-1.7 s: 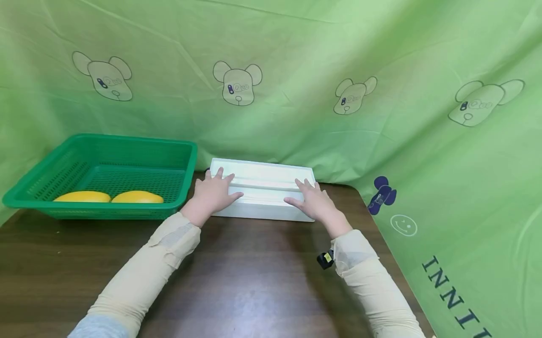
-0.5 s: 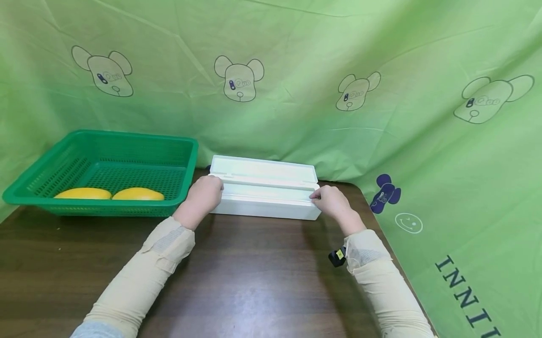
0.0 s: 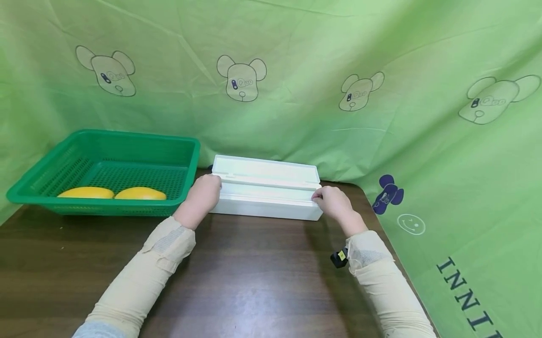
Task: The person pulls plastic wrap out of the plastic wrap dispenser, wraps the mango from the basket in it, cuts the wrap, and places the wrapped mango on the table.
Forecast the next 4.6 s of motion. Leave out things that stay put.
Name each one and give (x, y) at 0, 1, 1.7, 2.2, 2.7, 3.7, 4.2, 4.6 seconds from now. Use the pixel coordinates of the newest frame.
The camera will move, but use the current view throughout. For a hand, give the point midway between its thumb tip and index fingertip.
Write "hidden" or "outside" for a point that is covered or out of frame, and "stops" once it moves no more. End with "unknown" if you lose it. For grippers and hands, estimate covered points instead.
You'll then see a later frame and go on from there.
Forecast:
clear plastic wrap sheet: (267, 196) (267, 191) (267, 187) (268, 186) (269, 186) (271, 188) (271, 198) (268, 218)
left hand: (221, 189) (217, 180) (215, 174) (215, 168) (215, 168) (210, 172) (205, 195) (205, 236)
right hand: (320, 200) (323, 193) (330, 185) (335, 181) (339, 180) (351, 185) (353, 201) (350, 234)

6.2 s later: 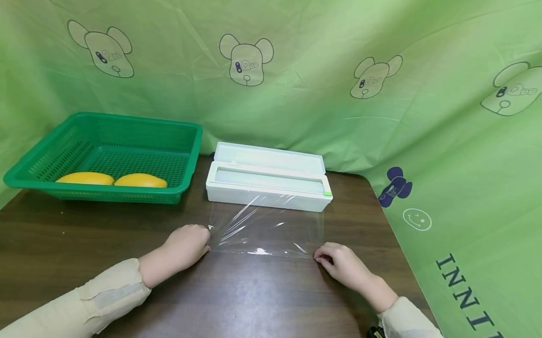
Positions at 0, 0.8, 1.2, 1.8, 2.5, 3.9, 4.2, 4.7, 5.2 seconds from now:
yellow mango: (141, 181) (141, 181) (141, 181) (141, 181) (145, 183) hidden (147, 166) (159, 161) (197, 175)
left hand: (208, 252) (201, 254) (185, 219) (158, 179) (151, 182) unknown

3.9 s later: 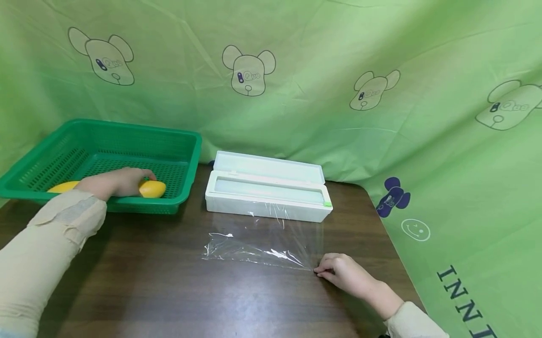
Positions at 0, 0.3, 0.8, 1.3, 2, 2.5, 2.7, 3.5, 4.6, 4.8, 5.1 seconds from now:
yellow mango: hidden (149, 175) (163, 170) (204, 184) (261, 223) (271, 240) (269, 240) stops
clear plastic wrap sheet: (264, 238) (264, 239) (265, 239) (265, 239) (276, 243) (290, 245) (290, 245) (288, 240) (277, 222) (276, 221) (272, 222)
right hand: (323, 276) (322, 276) (322, 276) (322, 276) (323, 277) (323, 277) (323, 277) (327, 262) (287, 226) (283, 234) (279, 243)

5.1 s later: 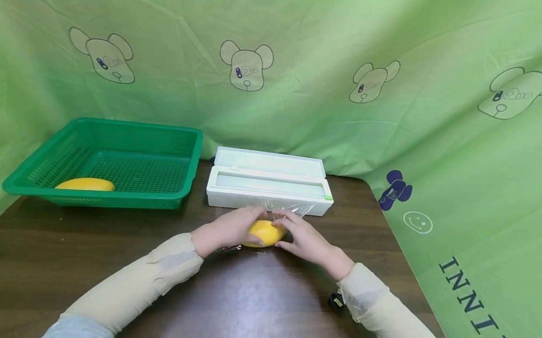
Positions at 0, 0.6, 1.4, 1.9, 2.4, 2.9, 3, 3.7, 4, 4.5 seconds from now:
yellow mango: (265, 234) (262, 235) (260, 234) (261, 232) (262, 229) (262, 223) (263, 222) (264, 218) (265, 215) (264, 211)
clear plastic wrap sheet: (272, 216) (259, 219) (261, 218) (263, 215) (264, 214) (266, 209) (265, 208) stops
left hand: (269, 232) (219, 255) (244, 233) (260, 231) (261, 229) (261, 222) (263, 222) (264, 218) (265, 210) (263, 204)
right hand: (279, 237) (277, 237) (273, 236) (274, 231) (272, 232) (277, 226) (277, 224) (279, 219) (280, 212) (283, 212)

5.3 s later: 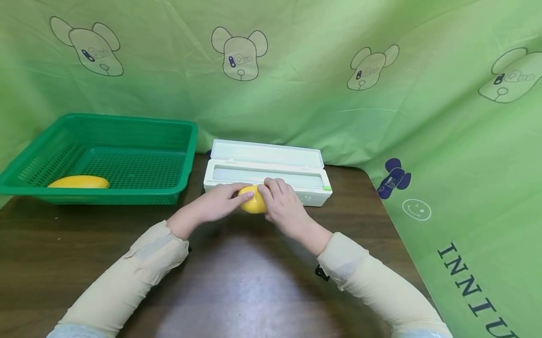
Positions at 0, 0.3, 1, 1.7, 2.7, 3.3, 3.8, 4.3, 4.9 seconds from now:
yellow mango: (256, 200) (255, 199) (258, 198) (258, 197) (258, 202) (258, 206) (258, 208) (260, 211) (263, 209)
left hand: (260, 194) (238, 182) (262, 200) (255, 193) (250, 199) (251, 201) (255, 202) (258, 213) (258, 208)

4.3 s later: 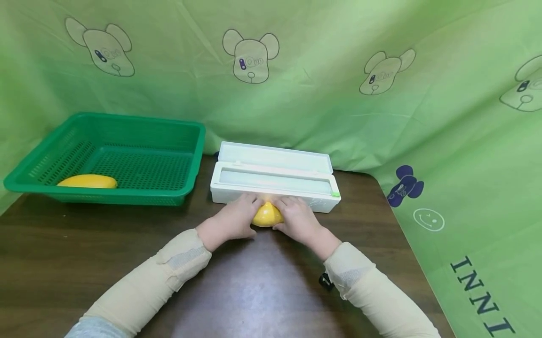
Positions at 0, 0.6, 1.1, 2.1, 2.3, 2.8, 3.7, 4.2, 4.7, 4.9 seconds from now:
yellow mango: (267, 215) (270, 213) (270, 209) (270, 199) (269, 196) (267, 197) (267, 205) (266, 208) stops
clear plastic wrap sheet: (267, 207) (270, 207) (272, 204) (270, 196) (269, 194) (267, 195) (267, 201) (267, 203) stops
left hand: (264, 217) (265, 213) (266, 211) (268, 203) (267, 199) (262, 197) (261, 209) (260, 214) (257, 218) (257, 217)
right hand: (277, 216) (281, 212) (289, 212) (281, 203) (280, 201) (284, 201) (283, 212) (281, 214) stops

